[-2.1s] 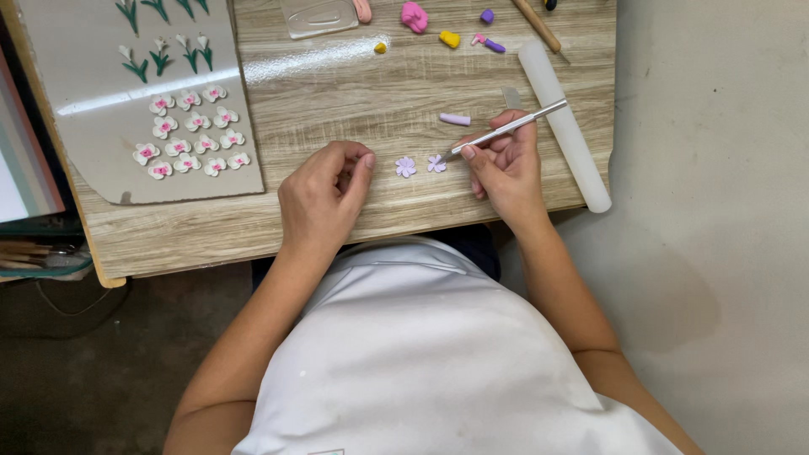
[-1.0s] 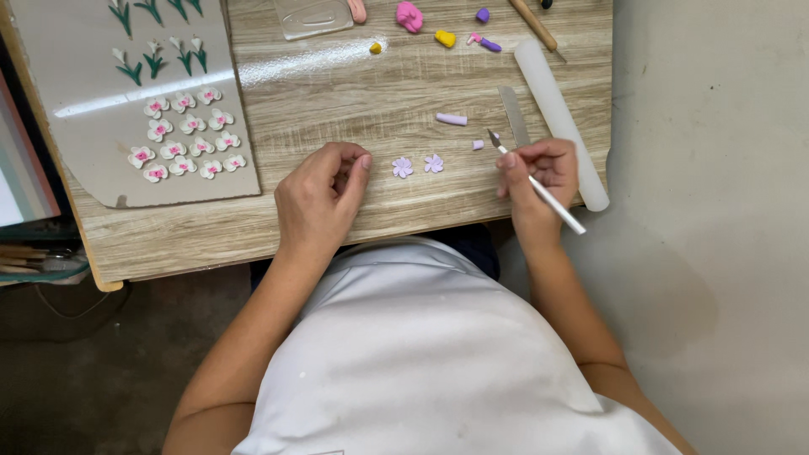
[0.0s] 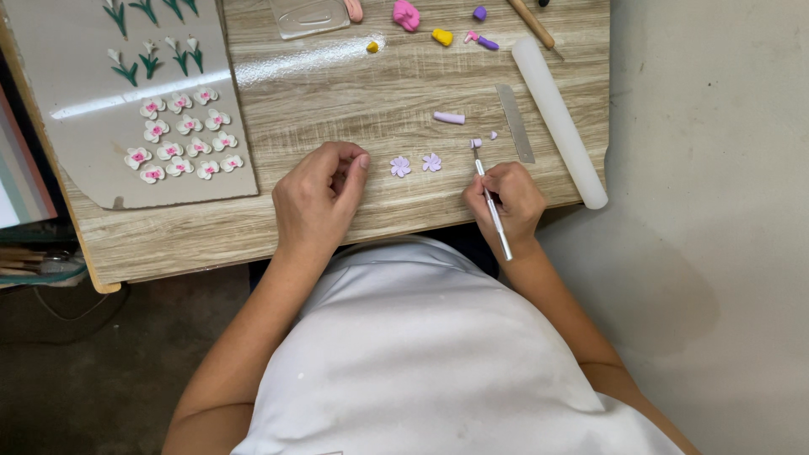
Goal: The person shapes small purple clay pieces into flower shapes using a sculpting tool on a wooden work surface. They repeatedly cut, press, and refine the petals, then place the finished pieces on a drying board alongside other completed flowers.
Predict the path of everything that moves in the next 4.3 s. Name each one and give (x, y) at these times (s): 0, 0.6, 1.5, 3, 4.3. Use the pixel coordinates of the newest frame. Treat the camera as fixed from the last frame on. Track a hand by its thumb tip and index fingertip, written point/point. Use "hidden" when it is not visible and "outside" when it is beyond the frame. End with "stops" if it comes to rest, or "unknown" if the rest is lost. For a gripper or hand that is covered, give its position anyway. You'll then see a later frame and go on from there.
silver craft knife: (492, 202) (482, 203) (441, 226) (415, 227) (507, 203)
left hand: (360, 156)/(359, 160) (362, 157)/(360, 161) (445, 254)/(446, 251) (418, 245)/(431, 233) (355, 164)/(363, 166)
right hand: (479, 174)/(485, 188) (476, 175)/(479, 191) (433, 198)/(434, 190) (417, 203)/(415, 193) (484, 171)/(500, 182)

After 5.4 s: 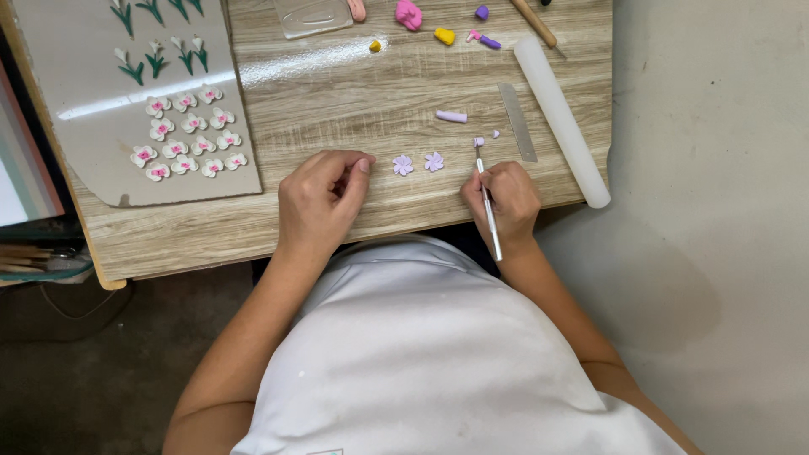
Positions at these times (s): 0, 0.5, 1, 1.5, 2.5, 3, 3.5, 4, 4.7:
silver craft knife: (488, 202) (486, 202) (496, 207) (452, 226) (377, 118) (385, 120) stops
left hand: (361, 161)/(368, 165) (363, 162)/(370, 164) (403, 197)/(405, 186) (453, 242)/(454, 242) (380, 129)/(377, 113) (390, 131)/(389, 115) (393, 130)/(392, 116) (394, 130)/(393, 116) (387, 129)/(386, 120)
right hand: (479, 171)/(484, 187) (478, 170)/(482, 187) (475, 175)/(486, 185) (426, 233)/(444, 192) (485, 162)/(486, 153) (475, 165)/(473, 160) (472, 165)/(469, 162) stops

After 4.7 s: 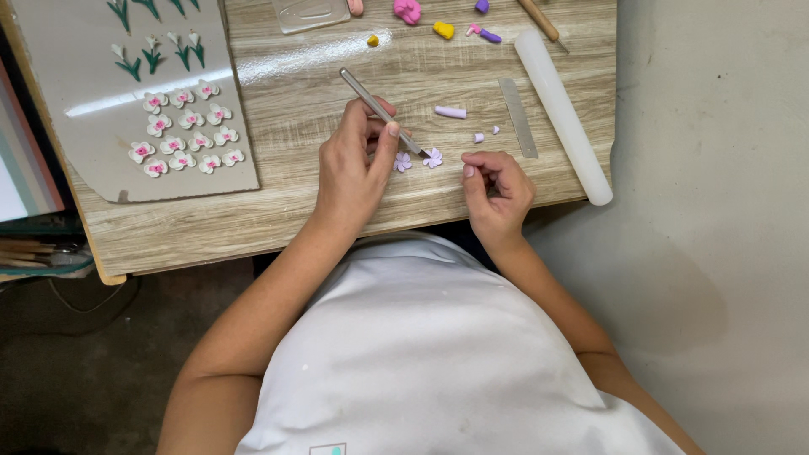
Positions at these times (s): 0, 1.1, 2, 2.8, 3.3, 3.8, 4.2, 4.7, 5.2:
silver craft knife: (384, 115) (501, 194) (498, 197) (497, 196) (497, 196) (494, 197) (486, 198) (485, 198) (537, 174)
left hand: (384, 124)/(383, 115) (360, 151)/(362, 156) stops
right hand: (467, 162)/(464, 160) (483, 164)/(495, 171) (483, 169)/(490, 181) (483, 168)/(488, 181) (483, 169)/(489, 181) (483, 169)/(487, 181) (482, 169)/(483, 183) (479, 170)/(481, 184) (502, 163)/(518, 159)

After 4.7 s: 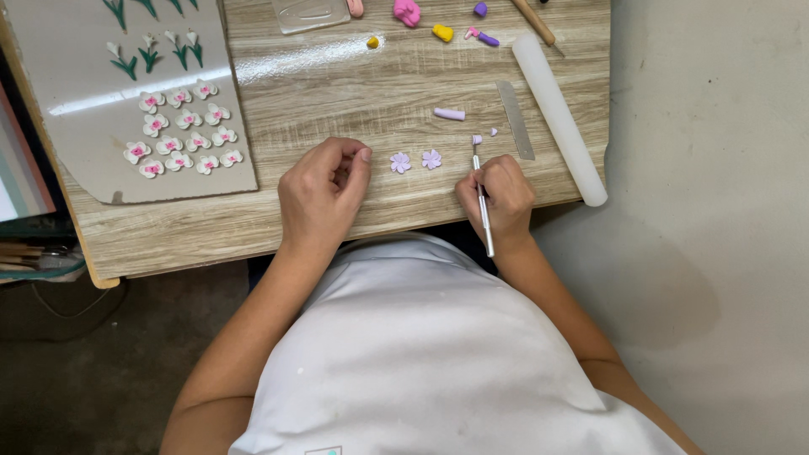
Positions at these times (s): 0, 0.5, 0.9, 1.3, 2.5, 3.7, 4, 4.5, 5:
silver craft knife: (483, 200) (535, 176) (506, 135) (469, 92) (459, 90) (488, 176) stops
right hand: (477, 172)/(480, 186) (501, 165)/(516, 161) (466, 148)/(462, 135) (449, 128)/(461, 90) (444, 124)/(450, 94) (470, 158)/(462, 162) (466, 164)/(459, 164) (463, 167)/(458, 167) (473, 168)/(469, 169)

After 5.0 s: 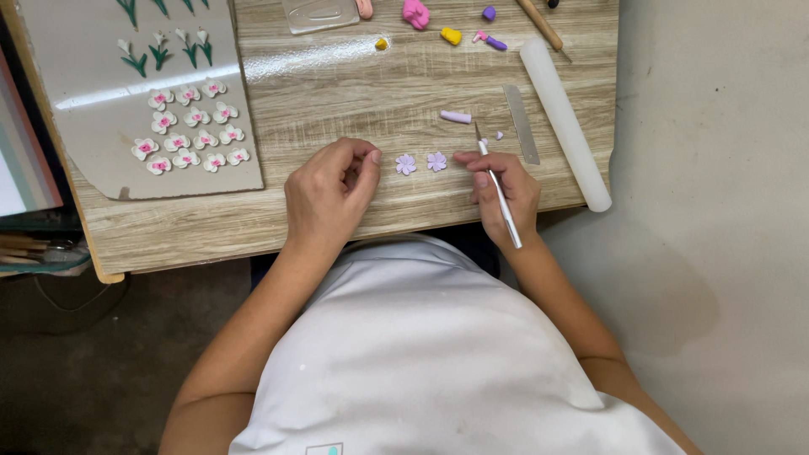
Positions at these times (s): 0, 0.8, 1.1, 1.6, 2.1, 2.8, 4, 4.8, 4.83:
silver craft knife: (497, 186) (493, 188) (491, 187) (491, 190) (504, 219) (559, 164) (556, 134) stops
left hand: (373, 154)/(371, 160) (371, 154)/(371, 160) (372, 154)/(372, 160) (371, 154)/(371, 160) (373, 154)/(373, 160) (390, 147)/(386, 150) (386, 150)/(382, 155) stops
right hand: (480, 172)/(475, 172) (473, 171)/(462, 175) (472, 171)/(465, 173) (469, 174)/(462, 173) (485, 205)/(480, 205) (551, 173)/(559, 178) (524, 167)/(540, 155) (521, 159)/(535, 159) (524, 158)/(536, 156)

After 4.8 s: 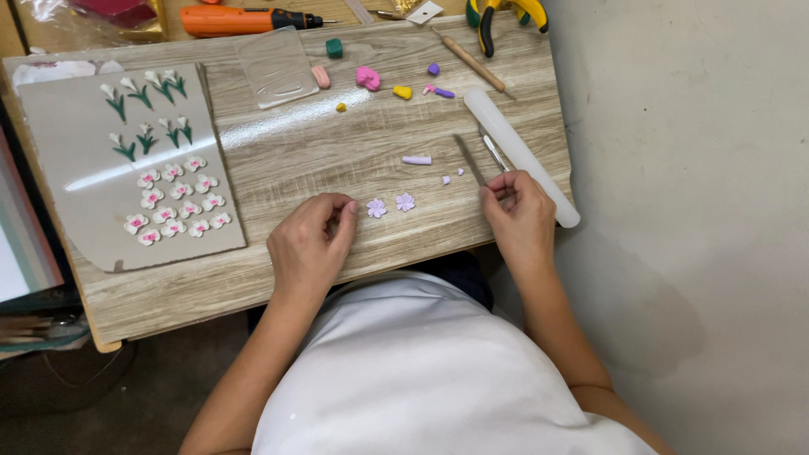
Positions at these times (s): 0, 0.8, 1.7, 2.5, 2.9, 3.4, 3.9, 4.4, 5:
flat metal blade: (473, 166) (441, 214) (478, 161) (469, 155) stops
small bottle with white cap: hidden hidden hidden hidden hidden hidden (335, 172) (343, 235) (318, 209)
left hand: (351, 205)/(348, 209) (350, 204)/(347, 210) (349, 204)/(346, 209) (351, 205)/(349, 195) (350, 217)/(342, 223) (326, 235)/(326, 219) (338, 214)/(336, 191) (335, 253)/(334, 233) (322, 229)/(314, 194)
right hand: (485, 192)/(495, 189) (457, 236)/(454, 218) (491, 182)/(491, 166) (437, 220)/(437, 211) (401, 226)/(394, 219) (373, 249)/(371, 221) (367, 226)/(367, 197) (346, 247)/(345, 213) (318, 224)/(321, 191)

